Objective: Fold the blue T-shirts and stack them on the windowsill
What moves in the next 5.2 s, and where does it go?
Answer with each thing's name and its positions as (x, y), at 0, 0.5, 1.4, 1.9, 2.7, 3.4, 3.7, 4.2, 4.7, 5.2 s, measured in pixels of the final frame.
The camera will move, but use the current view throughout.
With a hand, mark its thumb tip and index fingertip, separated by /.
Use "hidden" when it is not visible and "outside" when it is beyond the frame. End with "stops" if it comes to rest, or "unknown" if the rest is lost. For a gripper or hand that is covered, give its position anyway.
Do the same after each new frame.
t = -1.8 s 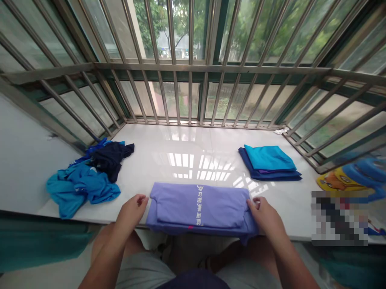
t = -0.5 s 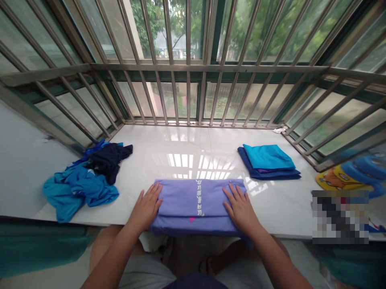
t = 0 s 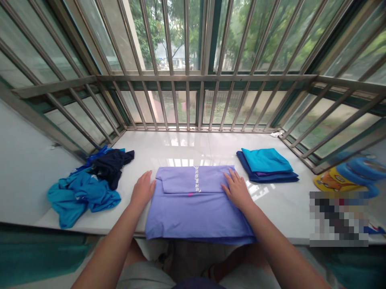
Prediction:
lavender T-shirt: (196, 204) (197, 203) (196, 191) (195, 187) (196, 175) (206, 202) (201, 202) (188, 203) (190, 209) (262, 168)
left hand: (154, 180)/(152, 172) (149, 236)/(150, 229) (157, 181)/(156, 178) (161, 169)/(159, 172) (160, 170)/(156, 171) (156, 227)/(160, 218) (158, 219)/(160, 211) (156, 215)/(163, 211) (153, 203)/(155, 197) (181, 183)/(175, 175)
right hand: (224, 184)/(225, 174) (252, 236)/(246, 227) (239, 178)/(239, 179) (237, 177)/(237, 182) (238, 170)/(235, 169) (250, 199)/(255, 203) (239, 183)/(242, 183) (161, 216)/(159, 210) (178, 239)/(169, 230) (287, 151)/(283, 150)

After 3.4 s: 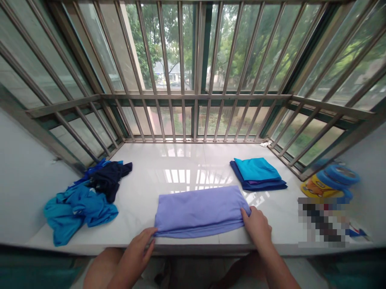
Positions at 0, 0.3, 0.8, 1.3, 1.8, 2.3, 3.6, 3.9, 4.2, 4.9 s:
lavender T-shirt: (201, 212) (196, 212) (184, 214) (186, 220) (249, 174) hidden (257, 171) stops
blue T-shirt with white print: (90, 206) (90, 206) (90, 206) (90, 206) (90, 206) (90, 206) (90, 206) (81, 207) (36, 191) (105, 219)
left hand: (153, 240)/(157, 230) (155, 231)/(157, 224) (153, 227)/(160, 224) (150, 215)/(152, 210) (177, 194)/(171, 185) (177, 194)/(171, 186) (114, 203)/(95, 201) (85, 205)/(82, 210) outside unknown
right hand: (243, 208)/(248, 211) (232, 192)/(234, 191) (158, 229)/(156, 222) (174, 252)/(165, 243) (268, 161)/(267, 160) unknown

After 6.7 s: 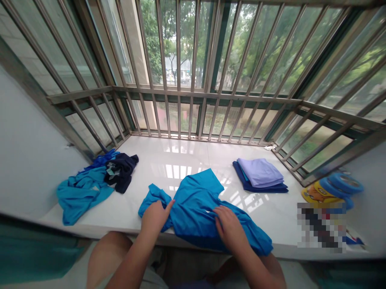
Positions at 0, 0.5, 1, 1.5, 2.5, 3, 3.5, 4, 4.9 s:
blue T-shirt with white print: (199, 211) (194, 222) (146, 227) (195, 226) (192, 256) (183, 250) (189, 218) (193, 205) (186, 208)
left hand: (169, 200)/(163, 209) (157, 250)/(166, 229) (83, 209)/(81, 209) (117, 195)/(100, 187) (141, 245)/(147, 234) unknown
right hand: (218, 218)/(213, 211) (190, 218)/(190, 194) (216, 208)/(217, 214) (255, 197)/(257, 204) (232, 239)/(231, 252) (255, 244)/(249, 239) (257, 164)/(255, 167) (206, 194)/(207, 185) (190, 193)/(191, 181)

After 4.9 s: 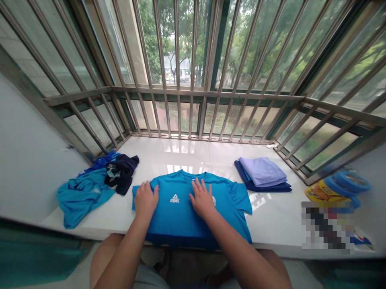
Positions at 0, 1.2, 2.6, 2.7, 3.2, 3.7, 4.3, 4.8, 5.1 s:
blue T-shirt with white print: (188, 209) (196, 212) (193, 209) (191, 207) (181, 206) (179, 206) (177, 205) (176, 201) (180, 205)
left hand: (156, 187)/(147, 182) (146, 219)/(152, 219) (167, 186)/(164, 176) (165, 185)/(162, 175) (192, 178)/(194, 182) (211, 186)/(213, 178) (217, 182)/(217, 176) (221, 180)/(221, 175) (200, 180)/(201, 180)
right hand: (191, 193)/(192, 181) (175, 186)/(179, 182) (238, 198)/(247, 194) (240, 196)/(247, 196) (211, 213)/(208, 208) (230, 223)/(228, 220) (227, 224)/(228, 217) (228, 223)/(228, 217) (216, 213)/(216, 198)

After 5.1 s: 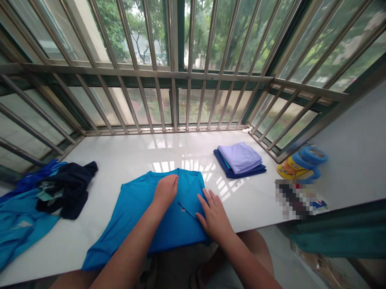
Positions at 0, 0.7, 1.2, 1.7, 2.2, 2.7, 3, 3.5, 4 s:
blue T-shirt with white print: (156, 214) (169, 209) (166, 209) (166, 221) (165, 219) (164, 220) (166, 220) (165, 222) (167, 208)
left hand: (177, 179)/(180, 178) (143, 179)/(143, 172) (136, 175)/(127, 177) (107, 221)/(115, 213) (141, 218)/(143, 201) (140, 220)/(141, 202) (138, 220)/(139, 203) (125, 206)/(126, 202) (132, 166)/(132, 166)
right hand: (198, 212)/(197, 196) (193, 188)/(193, 179) (193, 161)/(195, 162) (213, 204)/(210, 204) (192, 199)/(196, 203) (189, 205)/(193, 192) (218, 198)/(217, 198) (199, 192)/(195, 184) (196, 161)/(197, 159)

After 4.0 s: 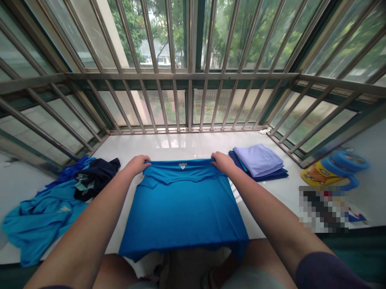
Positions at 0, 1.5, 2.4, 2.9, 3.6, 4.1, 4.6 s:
blue T-shirt with white print: (183, 206) (187, 210) (185, 210) (184, 198) (187, 213) (198, 219) (186, 221)
left hand: (151, 163)/(150, 163) (148, 190)/(147, 184) (148, 175)/(146, 176) (145, 163)/(144, 163) (131, 249)/(136, 238) (151, 258)/(152, 251) (155, 255)/(159, 250)
right hand: (212, 161)/(212, 159) (223, 174)/(224, 170) (218, 173)/(217, 170) (223, 162)/(222, 161) (236, 217)/(244, 213) (238, 193)/(240, 191) (165, 245)/(157, 231)

